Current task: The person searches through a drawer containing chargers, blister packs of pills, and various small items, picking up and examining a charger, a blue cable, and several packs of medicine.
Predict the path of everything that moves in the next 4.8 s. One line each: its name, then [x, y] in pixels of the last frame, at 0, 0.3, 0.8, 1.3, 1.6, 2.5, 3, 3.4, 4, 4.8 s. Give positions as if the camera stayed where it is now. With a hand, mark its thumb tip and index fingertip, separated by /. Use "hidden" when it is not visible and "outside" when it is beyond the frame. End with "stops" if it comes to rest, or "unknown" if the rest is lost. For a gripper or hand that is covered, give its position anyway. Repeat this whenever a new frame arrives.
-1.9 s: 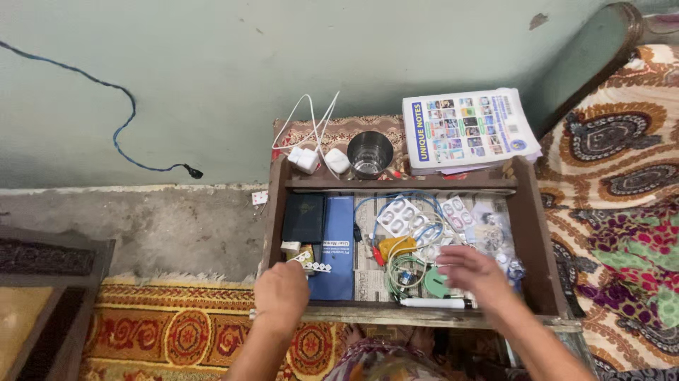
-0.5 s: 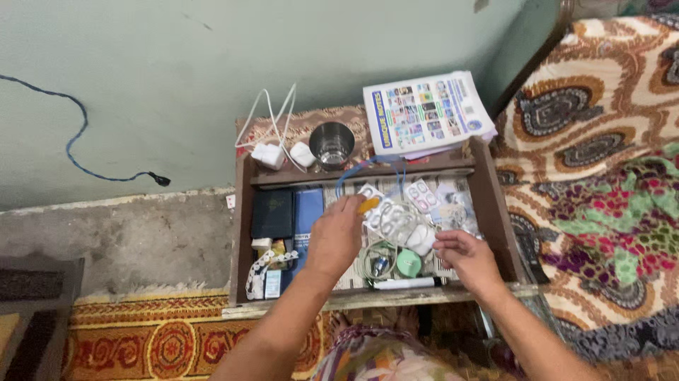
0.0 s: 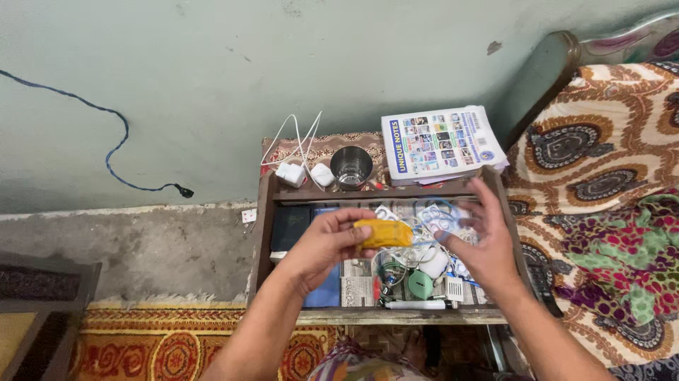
yellow battery pack with blue cable and clips: [384, 234] [389, 236] [425, 272] [350, 174] [359, 197] [373, 247] [377, 263] [357, 266] [297, 278] [314, 285]
left hand: [367, 229]/[374, 218] [368, 237]/[379, 223] [421, 284]/[438, 252] [359, 178]/[346, 155] [368, 209]/[357, 181] [382, 238]/[393, 236] [390, 245]/[397, 249] [356, 248]/[364, 248] [297, 264]/[293, 255] [310, 298]/[308, 255]
right hand: [441, 233]/[469, 186] [454, 223]/[451, 206] [466, 207]/[456, 208] [400, 271]/[388, 268] [408, 258]/[404, 254] [414, 232]/[396, 232] [406, 248]/[396, 239] [389, 265]/[386, 248] [335, 275]/[329, 265] [336, 287]/[329, 275]

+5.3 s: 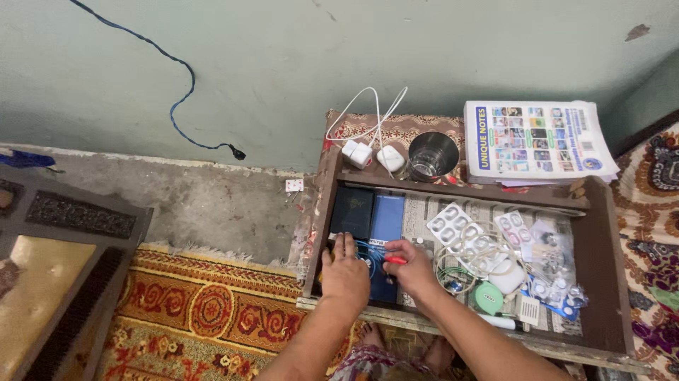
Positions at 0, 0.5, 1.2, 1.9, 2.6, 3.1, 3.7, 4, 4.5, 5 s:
yellow battery pack with blue cable and clips: [367, 260] [351, 259] [357, 261] [345, 262] [332, 263] stops
large silver blister pack: [455, 229] [455, 229] [455, 229] [455, 229] [468, 223] [508, 233] [462, 242] [439, 225] [418, 243] [416, 239]
small pink pill blister pack: [513, 229] [513, 229] [513, 229] [510, 223] [517, 223] [569, 228] [497, 273] [459, 235] [427, 247] [420, 244]
left hand: [357, 275]/[349, 268] [358, 284]/[355, 272] [349, 269]/[347, 263] [366, 269]/[360, 251] [444, 233]/[432, 212] [462, 259]/[473, 255] [415, 255]/[422, 246] [396, 224]/[376, 202] [404, 264]/[396, 243] [322, 235]/[320, 221]
right hand: [384, 267]/[383, 249] [377, 272]/[376, 263] [375, 297]/[360, 284] [500, 245]/[504, 226] [505, 241]/[525, 231] [545, 249]/[554, 247] [495, 274]/[498, 270] [451, 241]/[461, 237] [431, 255]/[436, 243] [422, 250]/[419, 239]

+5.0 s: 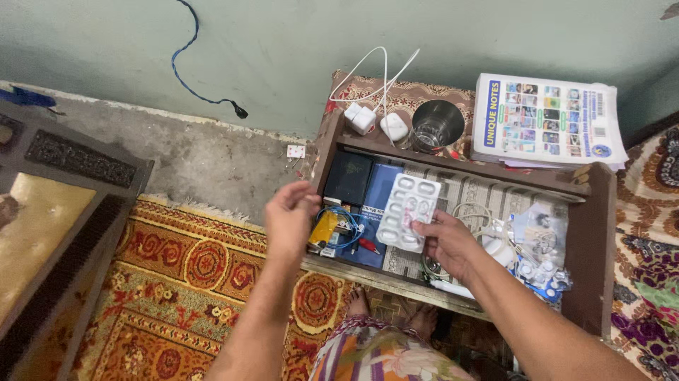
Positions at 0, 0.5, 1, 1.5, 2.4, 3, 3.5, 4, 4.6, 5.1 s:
large silver blister pack: [408, 213] [339, 210] [340, 210] [340, 208] [336, 216] stops
small pink pill blister pack: [412, 218] [337, 216] hidden hidden [339, 218] stops
small round white tablet: [410, 212] [410, 212] [410, 212] hidden hidden [475, 240] hidden hidden hidden hidden
crumpled silver blister strip: [543, 273] [543, 273] [543, 273] [543, 273] [543, 273] [543, 273] [543, 273] [518, 259] [492, 243] [460, 247]
blue blister pack of white pills: [542, 286] [542, 286] [542, 286] [542, 286] [542, 286] [542, 286] [542, 286] [542, 286] [542, 286] [533, 256]
left hand: [313, 200]/[313, 186] [318, 212]/[316, 194] [334, 238]/[335, 229] [340, 227]/[345, 218] [410, 218]/[408, 216] [465, 239]/[475, 235] [546, 310]/[566, 309] [481, 240]/[488, 240] [493, 231]/[492, 227] [470, 226]/[473, 226]
right hand: [414, 224]/[412, 214] [342, 224]/[349, 208] [346, 235]/[366, 208] [401, 234]/[399, 223] [578, 248]/[587, 243] [539, 255]/[531, 242] [590, 261]/[588, 247] [537, 276]/[517, 248] [532, 249]/[531, 232] [536, 267]/[536, 263]

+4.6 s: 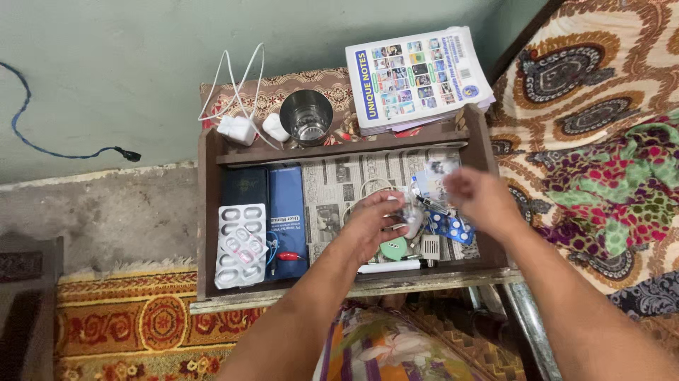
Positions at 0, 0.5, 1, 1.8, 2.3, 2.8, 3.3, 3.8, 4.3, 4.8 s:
crumpled silver blister strip: [407, 212] [380, 227] [393, 226] [373, 219] [377, 222] [362, 192] [355, 214] [348, 233] stops
blue blister pack of white pills: [452, 228] [440, 207] [429, 188] [401, 210] [403, 203] [430, 167] [354, 231] [334, 242] stops
clear plastic bag of small parts: [437, 175] [437, 175] [437, 175] [437, 175] [437, 175] [437, 175] [437, 175] [444, 177] [446, 238] [437, 245]
left hand: [402, 201]/[404, 196] [380, 204]/[386, 201] [402, 205]/[405, 198] [394, 214]/[390, 213] [375, 195]/[381, 198] [364, 191]/[356, 172] [349, 218]/[353, 210] [333, 232]/[328, 212] [336, 232]/[337, 211] [336, 232]/[334, 210]
right hand: [443, 204]/[439, 187] [457, 217]/[457, 212] [440, 199]/[435, 190] [416, 211]/[412, 201] [409, 219]/[408, 197] [432, 187]/[434, 158] [372, 239]/[358, 218] [459, 208]/[449, 183] [444, 243]/[446, 230] [451, 207]/[452, 202]

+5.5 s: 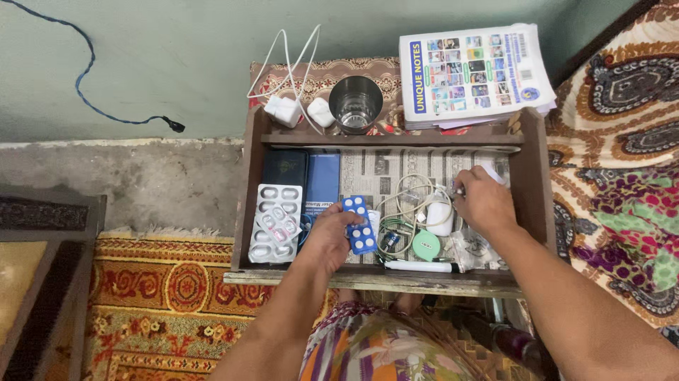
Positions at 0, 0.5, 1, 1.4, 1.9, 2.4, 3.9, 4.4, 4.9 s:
blue blister pack of white pills: [359, 224] [380, 215] [364, 225] [352, 227] [370, 225] [356, 225] [357, 231] [359, 229] [376, 223]
small cut silver blister piece: hidden hidden hidden hidden hidden hidden [419, 199] [429, 191] [491, 225]
tiny dark foil pill piece: [458, 192] [378, 231] [366, 223] [353, 225] [355, 224] [357, 223] [357, 230] [359, 227] [377, 221]
left hand: [360, 217]/[359, 204] [364, 201]/[380, 205] [351, 205]/[358, 209] [340, 207]/[348, 210] [356, 205]/[367, 207] [343, 208]/[353, 210] [344, 214]/[354, 216] [346, 211]/[355, 212] [363, 204]/[374, 207]
right hand: [457, 199]/[460, 187] [378, 239]/[375, 226] [456, 198]/[449, 181] [445, 194]/[451, 187] [376, 220]/[376, 212] [428, 220]/[427, 213] [412, 210]/[413, 192] [428, 195]/[430, 186] [502, 233]/[477, 220]

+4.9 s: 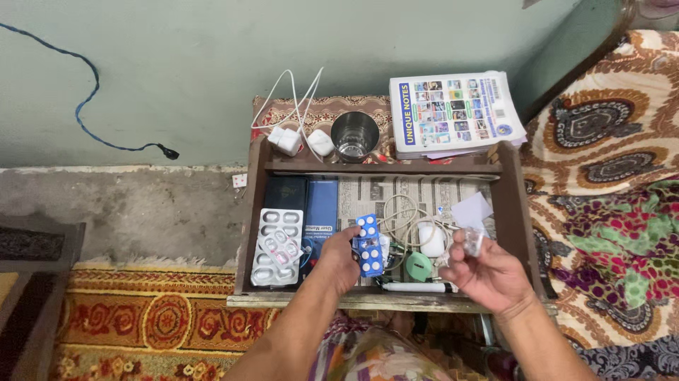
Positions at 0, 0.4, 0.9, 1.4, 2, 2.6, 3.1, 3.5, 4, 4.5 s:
blue blister pack of white pills: [369, 246] [373, 246] [372, 248] [376, 252] [345, 244] [345, 246] [342, 251] [339, 252] [350, 247] [351, 245]
clear plastic bag of small parts: [466, 261] [466, 261] [466, 261] [466, 261] [466, 261] [507, 212] [542, 194] [466, 204] stops
small cut silver blister piece: [472, 242] [468, 244] [432, 239] [381, 256] [347, 244] hidden hidden hidden hidden hidden
left hand: [356, 228]/[366, 230] [360, 228]/[369, 228] [359, 231]/[369, 232] [364, 235]/[372, 239] [330, 227]/[341, 230] [330, 232]/[340, 232] [325, 233]/[334, 234] [325, 235]/[335, 235] [336, 231]/[345, 233] [337, 230]/[347, 232]
right hand: [482, 250]/[460, 239] [482, 249]/[448, 237] [450, 247]/[432, 236] [386, 265]/[389, 262] [376, 266]/[369, 249] [513, 221]/[516, 209] [559, 195]/[568, 169] [494, 208]/[496, 176] [465, 264]/[446, 242] [473, 290]/[468, 274]

